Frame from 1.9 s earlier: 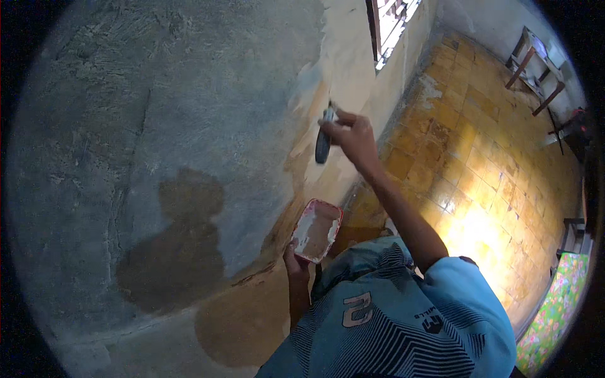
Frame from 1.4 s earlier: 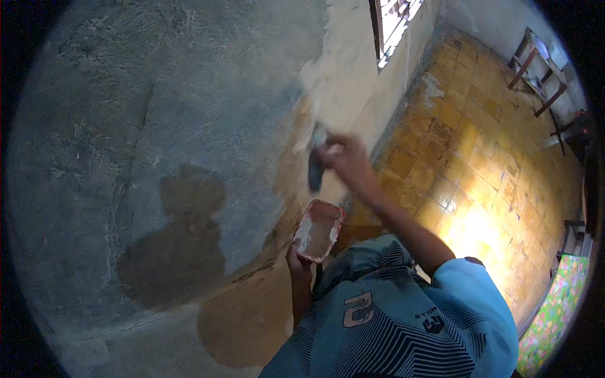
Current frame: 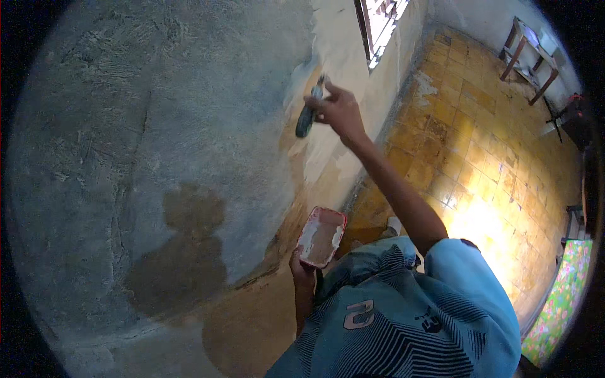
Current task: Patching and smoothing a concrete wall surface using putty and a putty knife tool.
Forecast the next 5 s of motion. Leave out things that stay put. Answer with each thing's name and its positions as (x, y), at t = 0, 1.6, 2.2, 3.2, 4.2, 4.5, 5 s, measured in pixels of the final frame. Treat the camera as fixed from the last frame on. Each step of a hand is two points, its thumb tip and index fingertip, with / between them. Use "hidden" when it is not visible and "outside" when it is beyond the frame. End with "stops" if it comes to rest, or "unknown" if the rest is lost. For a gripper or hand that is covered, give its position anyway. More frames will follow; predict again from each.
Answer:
putty knife with green and black handle: (314, 98) (269, 181) (273, 178) hidden (368, 176) (369, 178) (373, 173)
red plastic putty tub: (321, 237) hidden (316, 240) (351, 188) (353, 195) (349, 194) (331, 193)
right hand: (307, 100)/(314, 100) (267, 185)/(275, 157) (272, 191)/(279, 172) (373, 190)/(370, 182) (369, 174)/(372, 178) (371, 171)/(372, 179) (378, 165)/(371, 171)

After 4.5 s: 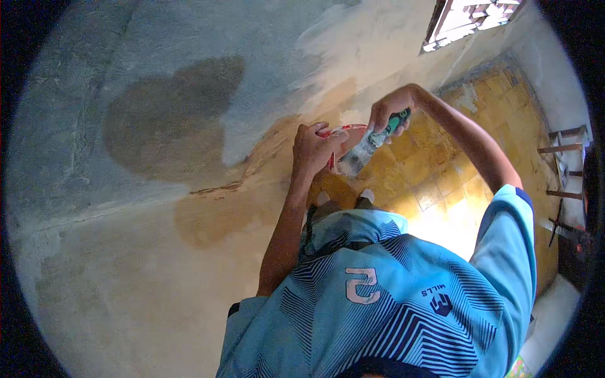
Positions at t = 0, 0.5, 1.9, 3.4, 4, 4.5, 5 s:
putty knife with green and black handle: (373, 141) (381, 138) (355, 162) (265, 61) (292, 54) (307, 38) (277, 48)
red plastic putty tub: (344, 146) (326, 134) (339, 122) (288, 174) (291, 175) (295, 170) (289, 170)
left hand: (342, 135)/(325, 127) (312, 128)/(304, 116) (320, 138)/(316, 94) (256, 171)/(269, 165) (259, 169)/(271, 165) (268, 163)/(282, 158) (263, 162)/(276, 159)
right hand: (380, 136)/(376, 144) (391, 133)/(380, 136) (370, 157)/(367, 166) (254, 66)/(282, 59) (282, 52)/(303, 51) (290, 44)/(310, 49) (265, 57)/(284, 62)

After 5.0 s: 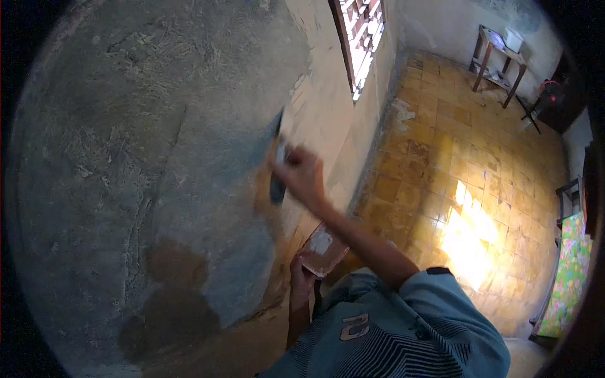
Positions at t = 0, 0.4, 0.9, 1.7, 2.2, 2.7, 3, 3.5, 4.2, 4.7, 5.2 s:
putty knife with green and black handle: (281, 154) (309, 112) (274, 160) (356, 197) (400, 197) (402, 184) (398, 159) (318, 100) (303, 119) (315, 117) (318, 126)
red plastic putty tub: (323, 249) (335, 240) (329, 245) (329, 218) (334, 192) (330, 193) (340, 211) (332, 228) (332, 230) (335, 230) (339, 227)
left hand: (300, 254)/(308, 248) (305, 248)/(312, 240) (303, 251)/(310, 245) (302, 230)/(307, 222) (315, 202)/(312, 196) (311, 208)/(309, 201) (318, 222)/(317, 216) (309, 236)/(310, 228) (305, 237)/(307, 229) (310, 235)/(314, 227) (315, 231)/(318, 224)
right hand: (278, 162)/(288, 162) (294, 126)/(304, 128) (272, 168)/(282, 164) (365, 215)/(352, 202) (418, 207)/(402, 195) (421, 189)/(406, 181) (405, 164)/(392, 154) (311, 102)/(316, 97) (292, 131)/(302, 121) (309, 125)/(315, 126) (309, 136)/(317, 133)

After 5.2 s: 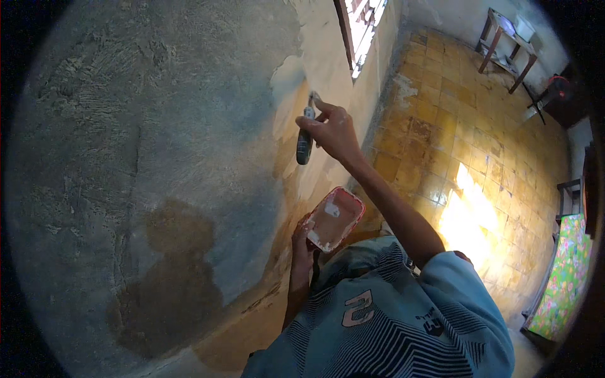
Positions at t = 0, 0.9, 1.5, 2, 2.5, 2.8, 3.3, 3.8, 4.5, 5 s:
putty knife with green and black handle: (308, 115) (269, 218) (266, 213) (266, 156) (269, 117) (273, 156) (262, 202) (254, 223) stops
right hand: (298, 129)/(307, 122) (273, 218)/(275, 197) (262, 216)/(267, 192) (261, 166)/(271, 153) (260, 137)/(274, 131) (266, 163)/(278, 145) (262, 202)/(264, 177) (255, 225)/(258, 198) (252, 232)/(257, 212) (254, 225)/(257, 204)

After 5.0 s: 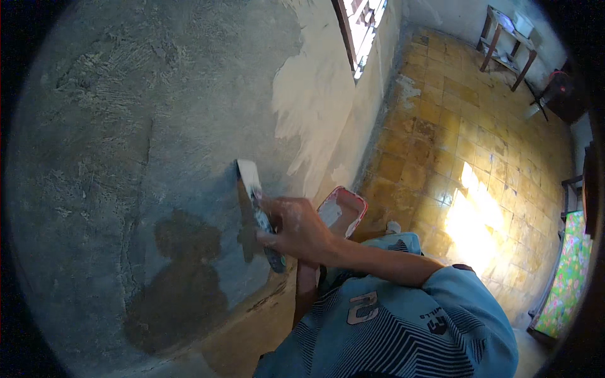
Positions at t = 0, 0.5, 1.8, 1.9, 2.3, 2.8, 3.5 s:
putty knife with green and black handle: (260, 215) (309, 207) (379, 157) (367, 161) (360, 184) (382, 168) (293, 90)
red plastic putty tub: (340, 213) (325, 210) (331, 174) (334, 172) (346, 169) (336, 181) (335, 207)
left hand: (306, 225)/(313, 219) (299, 217)/(302, 209) (328, 181)/(295, 168) (337, 177)/(302, 163) (359, 176)/(319, 160) (333, 180)/(301, 176) (316, 212)/(304, 210)
right hand: (261, 217)/(263, 198) (323, 218)/(313, 198) (393, 163)/(384, 159) (385, 164)/(380, 162) (376, 175)/(374, 177) (384, 158)/(390, 166) (291, 95)/(294, 99)

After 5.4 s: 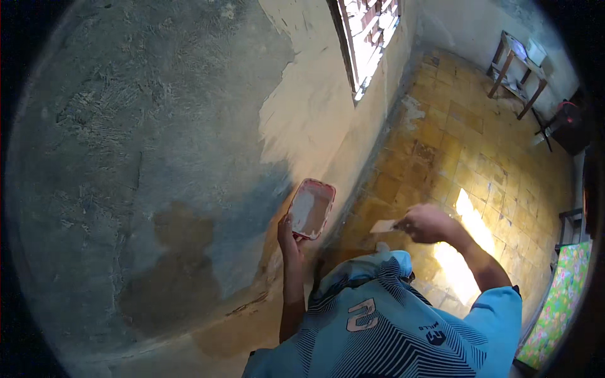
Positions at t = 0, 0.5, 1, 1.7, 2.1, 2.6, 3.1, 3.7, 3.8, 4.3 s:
putty knife with green and black handle: (392, 226) (314, 100) (242, 187) (271, 174) (235, 226) (252, 190) (338, 223) (360, 152) (338, 142) (295, 119)
red plastic putty tub: (310, 208) (315, 231) (318, 234) (312, 239) (315, 235) (319, 239) (316, 215) (327, 222) (327, 223) (320, 233)
left hand: (295, 217)/(291, 212) (293, 236)/(289, 233) (289, 241)/(285, 237) (290, 240)/(287, 235) (287, 246)/(284, 238) (290, 244)/(287, 239) (292, 219)/(289, 212) (304, 225)/(299, 220) (302, 228)/(297, 223) (298, 239)/(293, 236)
right hand: (404, 230)/(393, 223) (312, 99)/(322, 85) (244, 187)/(251, 179) (267, 181)/(272, 170) (241, 227)/(245, 211) (251, 204)/(256, 198) (353, 243)/(340, 226) (365, 159)/(363, 138) (342, 148)/(342, 128) (287, 127)/(307, 106)

